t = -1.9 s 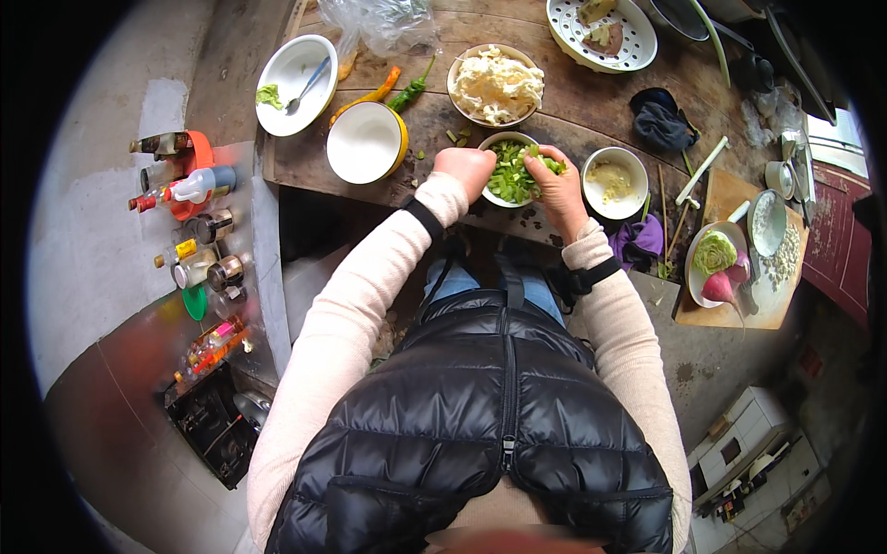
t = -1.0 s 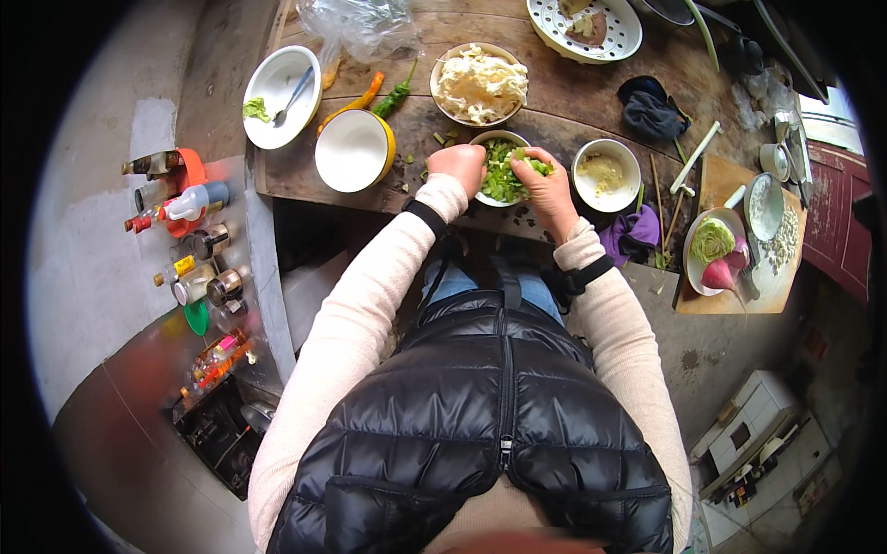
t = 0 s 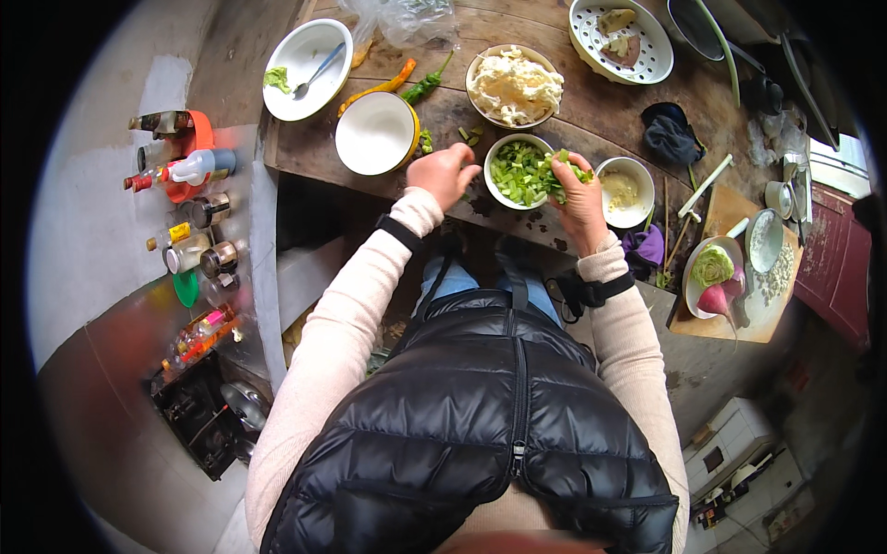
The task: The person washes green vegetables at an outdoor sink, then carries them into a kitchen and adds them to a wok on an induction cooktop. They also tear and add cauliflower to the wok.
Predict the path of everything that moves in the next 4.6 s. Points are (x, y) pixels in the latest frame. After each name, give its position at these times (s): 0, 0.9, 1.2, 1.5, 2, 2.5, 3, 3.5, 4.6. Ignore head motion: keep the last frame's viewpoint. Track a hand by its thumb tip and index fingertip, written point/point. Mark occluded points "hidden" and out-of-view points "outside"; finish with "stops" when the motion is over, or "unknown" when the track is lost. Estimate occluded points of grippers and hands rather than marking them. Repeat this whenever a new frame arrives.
large handful of chopped green vegetables: (563, 173) (576, 184) (573, 184) (572, 185) (573, 189) (572, 188) (574, 187) (576, 189) (568, 212)
small handful of chopped green vegetables: hidden hidden hidden hidden hidden hidden hidden (535, 163) (505, 151)
left hand: (477, 168)/(470, 156) (503, 157)/(491, 155) (488, 158)/(465, 152) (515, 199)/(534, 186) (531, 184)/(531, 153) (533, 184)/(539, 166) (537, 183)/(536, 167) (535, 178)/(540, 169) (521, 150)/(517, 147)
right hand: (556, 160)/(559, 155) (569, 171)/(573, 164) (568, 171)/(572, 164) (570, 172)/(572, 165) (571, 176)/(573, 169) (569, 175)/(572, 168) (572, 174)/(574, 168) (573, 175)/(575, 168) (568, 197)/(570, 193)

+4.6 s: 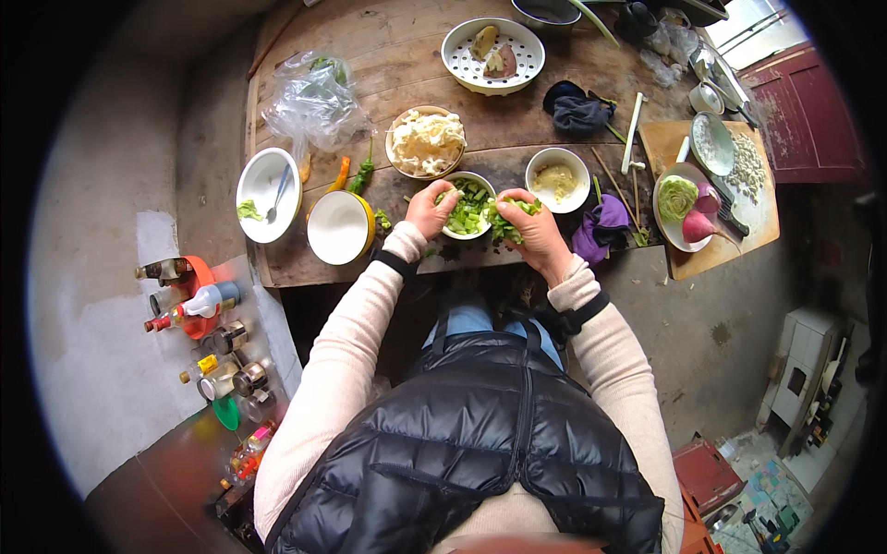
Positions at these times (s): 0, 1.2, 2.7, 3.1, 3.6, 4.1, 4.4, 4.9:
large handful of chopped green vegetables: (509, 219) (757, 390) (850, 329) (859, 312) (852, 347) hidden hidden hidden
small handful of chopped green vegetables: (446, 198) hidden (859, 259) (861, 251) (865, 272) (863, 287) (863, 302) (853, 349)
left hand: (458, 191)/(454, 190) (759, 286)/(755, 288) (861, 257)/(860, 258) (863, 249)/(861, 250) (866, 272)/(865, 272) (863, 288)/(863, 288) (863, 304)/(862, 304) (853, 351)/(851, 349)
right hand: (502, 206)/(503, 202) (762, 388)/(763, 385) (851, 331)/(851, 330) (860, 316)/(860, 315) (853, 351)/(852, 351) (842, 364)/(841, 367) (845, 362)/(845, 367) (846, 351)/(846, 353)

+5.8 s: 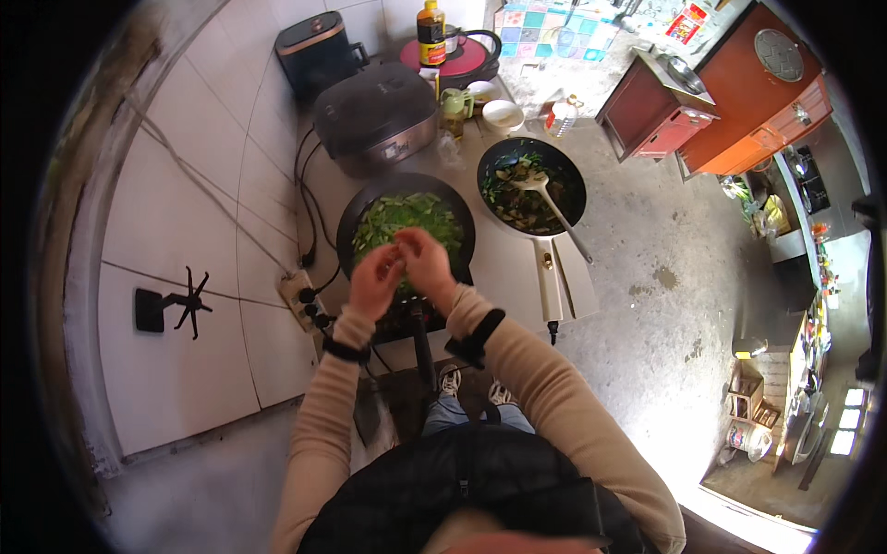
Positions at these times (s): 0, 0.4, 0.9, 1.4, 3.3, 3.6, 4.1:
left hand: (396, 259)/(392, 246) (402, 305)/(400, 293) (657, 392)/(661, 371) (729, 360)/(727, 357) (748, 208)/(747, 206) (785, 216)/(785, 214) (797, 241)/(797, 240)
right hand: (399, 242)/(396, 235) (492, 313)/(476, 305) (689, 368)/(668, 354) (728, 346)/(720, 340) (814, 288)/(813, 286) (816, 318)/(816, 316) (810, 334)/(808, 334)

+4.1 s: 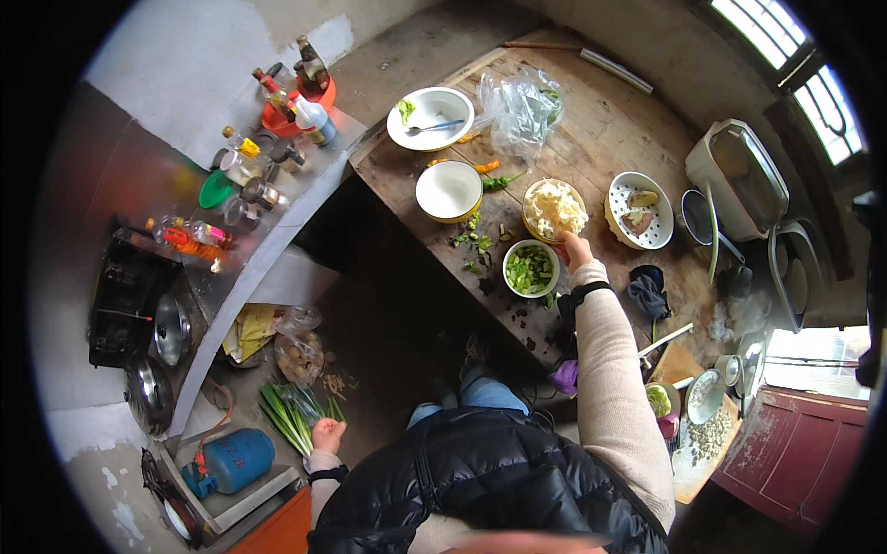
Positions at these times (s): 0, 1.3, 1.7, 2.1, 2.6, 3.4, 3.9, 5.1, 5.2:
yellow bowl of cauliflower: (554, 211) (535, 394) (535, 405) (574, 331) (582, 222) (588, 217) stops
left hand: (344, 424)/(337, 423) (542, 337)/(539, 340) (527, 343)/(523, 349) (484, 299)/(482, 310) (445, 243)/(446, 255) (541, 229)/(539, 236) (554, 214)/(549, 209) (593, 240)/(607, 221) (591, 233)/(606, 217)
right hand: (560, 233)/(557, 237) (525, 423)/(532, 415) (528, 429)/(533, 421) (567, 363)/(571, 357) (574, 245)/(575, 242) (588, 381)/(589, 375) (568, 494)/(566, 488) (563, 470)/(559, 466) (562, 470)/(557, 465)

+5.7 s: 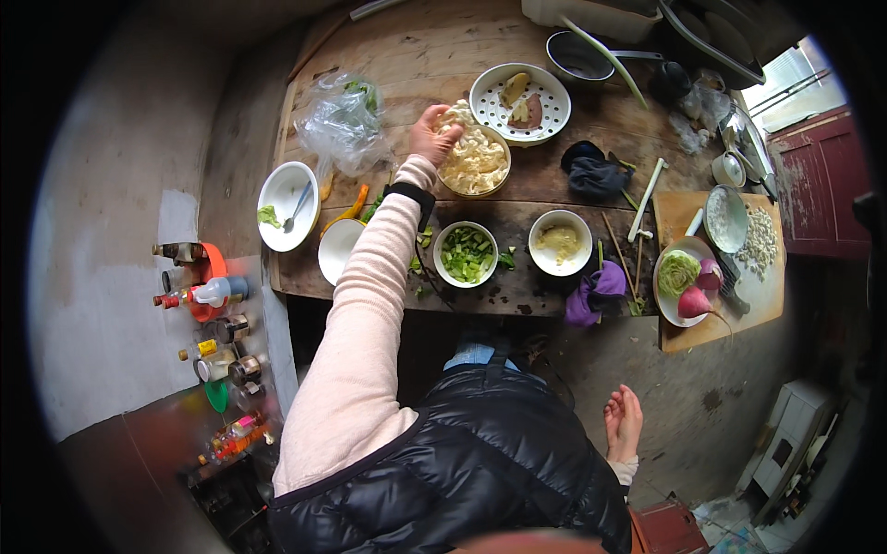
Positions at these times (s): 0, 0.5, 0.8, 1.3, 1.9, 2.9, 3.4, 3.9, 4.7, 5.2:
large handful of cauliflower florets: (453, 119) (440, 107) (411, 116) (369, 161) (384, 194) (358, 248) (361, 259) (361, 262) (369, 260) (417, 275)
small handful of cauliflower florets: hidden hidden hidden hidden hidden hidden hidden (501, 165) (504, 154) (520, 293)
left hand: (462, 128)/(454, 112) (438, 108)/(436, 101) (405, 112)/(409, 108) (357, 156)/(367, 150) (376, 191)/(384, 187) (346, 246)/(354, 237) (354, 258)/(358, 245) (350, 261)/(359, 248) (359, 259)/(365, 244) (413, 273)/(427, 263)
right hand: (629, 392)/(624, 387) (623, 392)/(619, 386) (618, 385)/(614, 378) (553, 277)/(548, 271) (451, 223)/(447, 222) (466, 151)/(474, 129) (503, 152)/(500, 143) (500, 172)/(504, 150) (507, 130)/(501, 140) (531, 259)/(519, 275)

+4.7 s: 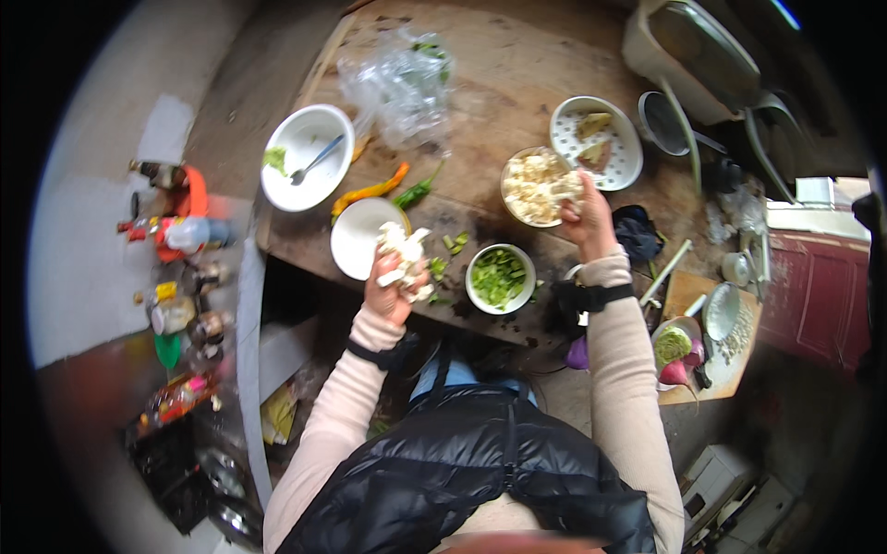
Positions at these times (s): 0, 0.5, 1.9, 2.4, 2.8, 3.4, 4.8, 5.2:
large handful of cauliflower florets: (403, 258) (456, 291) (723, 468) (734, 454) (702, 465) (689, 460) (765, 427) (775, 425)
small handful of cauliflower florets: (568, 190) (550, 336) (675, 531) (721, 485) (733, 448) (722, 453) (758, 448) (776, 431)
left hand: (394, 254)/(402, 238) (455, 290)/(466, 279) (729, 467)/(721, 468) (734, 457)/(734, 449) (704, 466)/(705, 455) (692, 463)/(692, 449) (768, 426)/(764, 426) (775, 431)/(774, 424)
right hand: (581, 169)/(570, 174) (569, 307)/(555, 319) (679, 536)/(677, 532) (729, 483)/(726, 485) (742, 442)/(741, 441) (725, 452)/(723, 447) (763, 446)/(761, 442) (778, 431)/(775, 427)

